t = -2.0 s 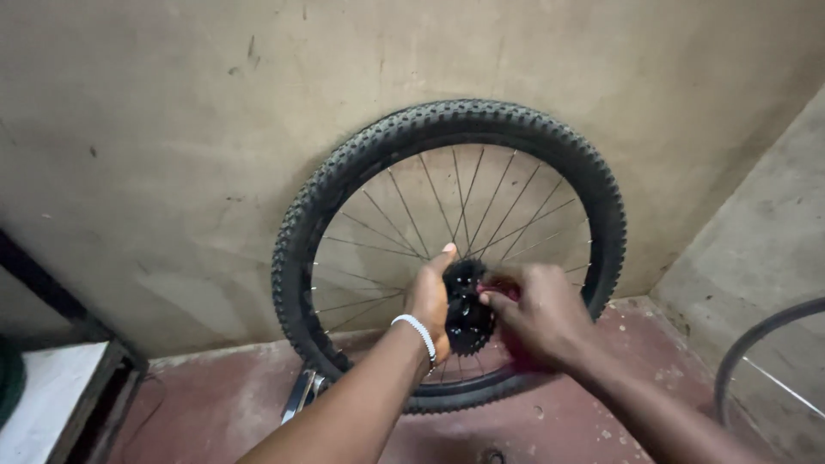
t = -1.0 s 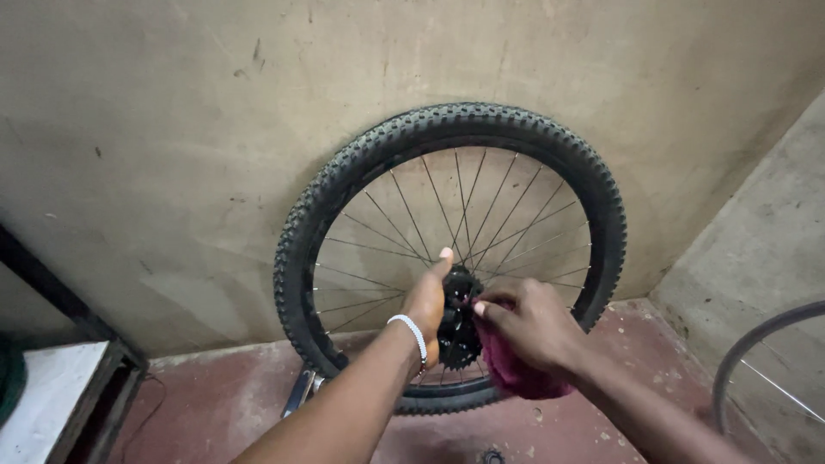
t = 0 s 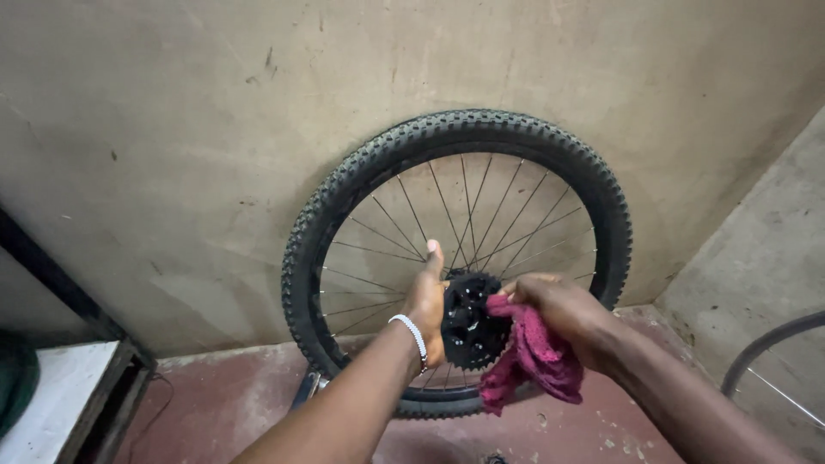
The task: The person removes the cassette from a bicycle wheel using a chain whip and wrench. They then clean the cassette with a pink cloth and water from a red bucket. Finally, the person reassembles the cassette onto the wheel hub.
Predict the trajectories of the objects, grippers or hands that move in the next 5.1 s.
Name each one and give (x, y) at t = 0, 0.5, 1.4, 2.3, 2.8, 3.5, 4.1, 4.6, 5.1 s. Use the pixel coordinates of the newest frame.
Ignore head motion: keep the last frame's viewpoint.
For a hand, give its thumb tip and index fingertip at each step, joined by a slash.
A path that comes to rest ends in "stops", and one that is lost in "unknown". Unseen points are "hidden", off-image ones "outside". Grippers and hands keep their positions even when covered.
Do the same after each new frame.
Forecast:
black sprocket cassette: (472, 320) (474, 299) (469, 303) (472, 293) (478, 301) (475, 296) (476, 298) (477, 300) (486, 299)
pink cloth: (531, 357) (507, 381) (535, 358) (527, 317) (600, 315) (518, 325) (518, 302) (559, 368) (537, 394)
left hand: (427, 241)/(494, 282) (418, 239)/(483, 264) (444, 249)/(459, 262) (445, 247)/(469, 259) (459, 255)/(483, 264) (462, 250)/(480, 261) (465, 250)/(480, 265) (445, 267)/(470, 264) (468, 264)/(489, 262)
right hand: (518, 293)/(500, 302) (460, 329)/(461, 314) (517, 280)/(501, 297) (492, 292)/(504, 270) (500, 294)/(509, 282) (499, 290)/(507, 276) (498, 293)/(504, 276) (492, 300)/(531, 315) (505, 308)/(516, 330)

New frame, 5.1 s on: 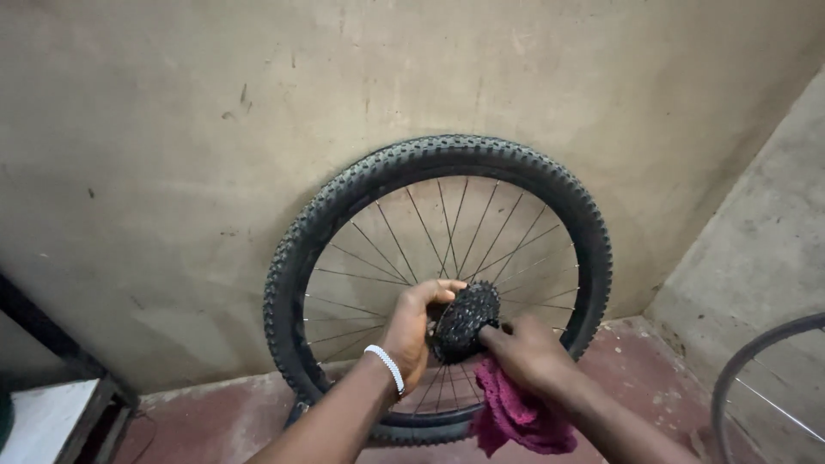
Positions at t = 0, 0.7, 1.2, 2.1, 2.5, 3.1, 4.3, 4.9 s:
black sprocket cassette: (465, 322) (456, 325) (455, 327) (457, 325) (449, 326) (462, 439) (520, 460) (554, 463)
pink cloth: (520, 416) (517, 404) (506, 407) (512, 403) (522, 398) outside outside hidden
left hand: (444, 288)/(466, 285) (461, 273)/(480, 291) (460, 273)/(471, 291) (473, 284)/(478, 304) (436, 276)/(470, 289) (467, 422)/(463, 414) (523, 436)/(523, 445) (541, 458)/(534, 452)
right hand: (484, 330)/(498, 352) (479, 327)/(494, 343) (475, 323)/(482, 335) (480, 328)/(479, 341) (473, 324)/(490, 319) (513, 434)/(504, 454) outside (631, 451)/(649, 452)

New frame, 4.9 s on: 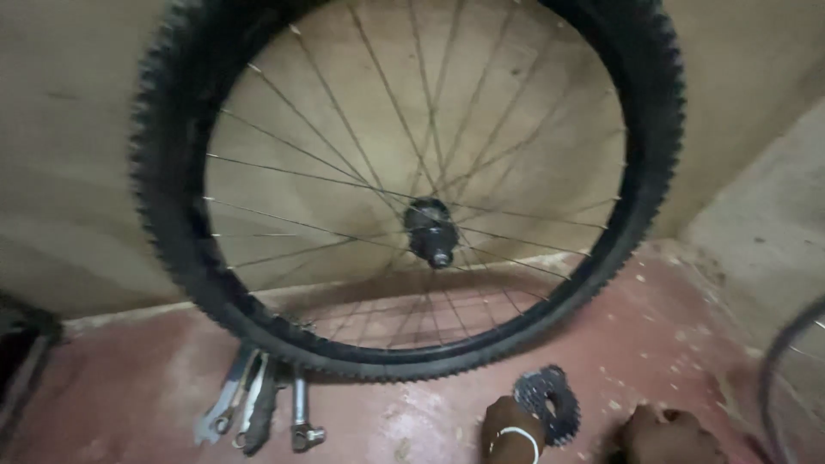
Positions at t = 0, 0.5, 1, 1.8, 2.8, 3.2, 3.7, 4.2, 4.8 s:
blue-handled cone wrench: (224, 394) (224, 394) (212, 371) outside (278, 355) (250, 343) (229, 382) (226, 373) (153, 428)
flat grey pedal wrench: hidden hidden hidden outside (309, 343) (402, 303) (429, 253) (431, 264) (451, 261)
silver offset ring spanner: (236, 400) hidden hidden (284, 437) (469, 313) (476, 298) (459, 258) (474, 279) (491, 275)
left hand: (532, 404)/(525, 395) (257, 400)/(237, 403) (233, 404)/(220, 398) (288, 462)/(280, 447) (358, 333)/(381, 340) (374, 286)/(400, 301) (352, 283)/(372, 283) (328, 297)/(351, 300) (155, 338)/(148, 347)
right hand: (648, 404)/(670, 405) (343, 411)/(347, 412) (292, 435)/(289, 443) (204, 435)/(216, 444) (384, 280)/(391, 273) (416, 237)/(412, 252) (426, 185)/(396, 213) (450, 206)/(422, 234) (457, 215)/(441, 244)

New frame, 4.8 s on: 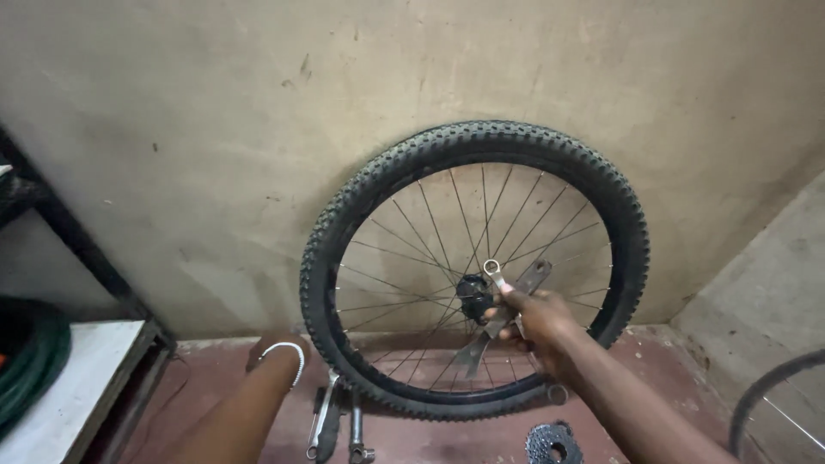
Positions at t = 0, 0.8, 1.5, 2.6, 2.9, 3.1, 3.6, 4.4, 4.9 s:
bicycle wheel with knobby black tire: (476, 271) (474, 271) (540, 335) (538, 394) (498, 343) (483, 321) (476, 292) (462, 294) (462, 294)
blue-handled cone wrench: (345, 371) (275, 393) stops
flat grey pedal wrench: (503, 316) (601, 308) (730, 228) (682, 445) (637, 255) (610, 206) (556, 239) (506, 295) (441, 333)
silver offset ring spanner: (523, 329) (614, 307) (717, 286) outside (744, 294) (664, 242) (559, 236) (551, 318) (543, 376)
left hand: (302, 347)/(292, 354) (345, 216)/(308, 191) (543, 355)/(532, 324) (465, 287)/(458, 158) (397, 254)/(369, 198) (366, 241)/(350, 200) (385, 233)/(376, 222) (474, 269)/(484, 279) (450, 333)/(441, 328)
right hand: (508, 290)/(497, 305) (606, 250)/(597, 276) (683, 152)/(676, 219) outside/(693, 452) (615, 286)/(634, 236) (598, 229)/(607, 171) (530, 217)/(546, 212) (534, 258)/(534, 277) (516, 330)/(519, 346)

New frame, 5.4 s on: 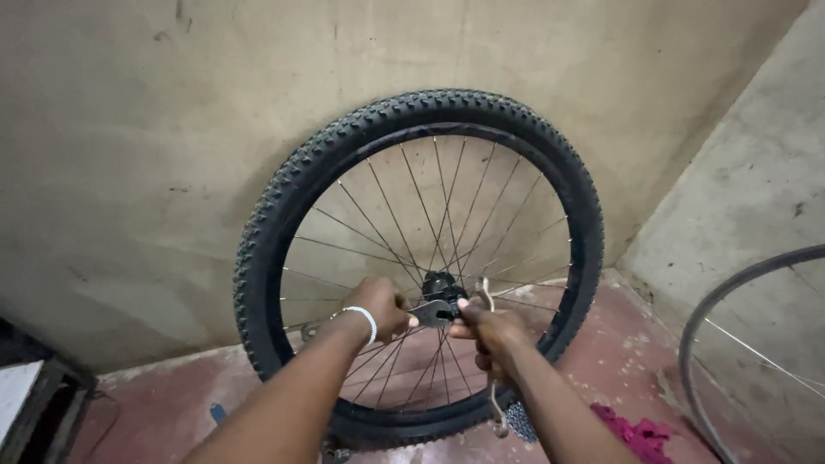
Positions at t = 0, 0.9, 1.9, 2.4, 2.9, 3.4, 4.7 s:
flat grey pedal wrench: (406, 317) (409, 316) (420, 314) (427, 311) (428, 307) (420, 313) (409, 314)
silver offset ring spanner: (492, 357) (465, 360) (442, 365) (424, 345) (422, 338) (420, 372) (413, 353)
left hand: (415, 323)/(409, 321) (417, 322)/(417, 323) (433, 315)/(413, 312) (419, 310)/(415, 312) (430, 307)/(416, 310) (433, 308)/(416, 326) (421, 308)/(397, 322)
right hand: (464, 306)/(462, 323) (461, 309)/(455, 321) (487, 322)/(440, 324) (456, 331)/(432, 329) (450, 321)/(424, 329) (463, 323)/(435, 344) (445, 324)/(439, 328)

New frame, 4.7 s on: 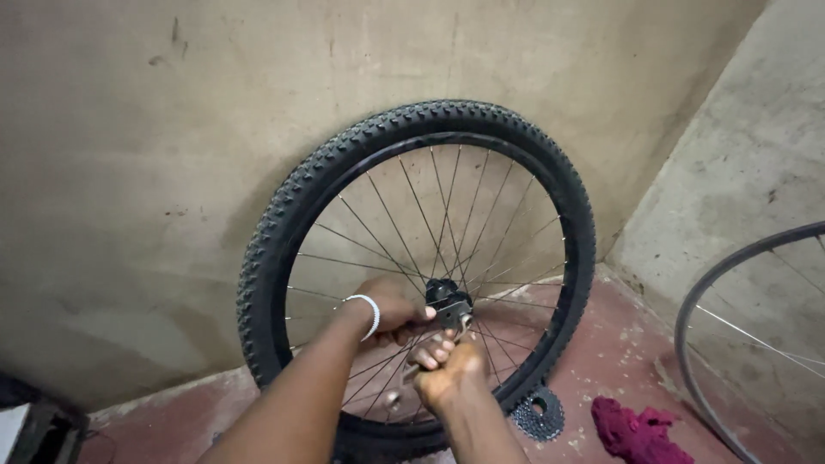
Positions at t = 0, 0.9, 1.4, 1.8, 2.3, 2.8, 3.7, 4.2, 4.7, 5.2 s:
flat grey pedal wrench: (423, 322) (409, 328) (399, 331) (399, 328) (408, 327) (415, 321) (428, 332) (423, 316) (427, 330) (429, 323)
silver offset ring spanner: (428, 361) (412, 337) (412, 334) (413, 341) (416, 347) (430, 374) (420, 352) (414, 339) (417, 357) (416, 367)
left hand: (434, 316)/(411, 332) (428, 312)/(420, 331) (429, 313)/(399, 338) (403, 356)/(399, 349) (405, 363)/(393, 356) (411, 316)/(394, 349) (425, 304)/(406, 339) (422, 310)/(414, 340) (454, 333)/(423, 346) (458, 334)/(430, 344)
right hand: (456, 330)/(452, 334) (430, 319)/(429, 316) (443, 313)/(436, 308) (447, 322)/(434, 320) (455, 322)/(435, 323) (461, 337)/(449, 341) (438, 336)/(413, 344) (420, 290)/(406, 314) (433, 338)/(395, 353) (430, 353)/(391, 374)

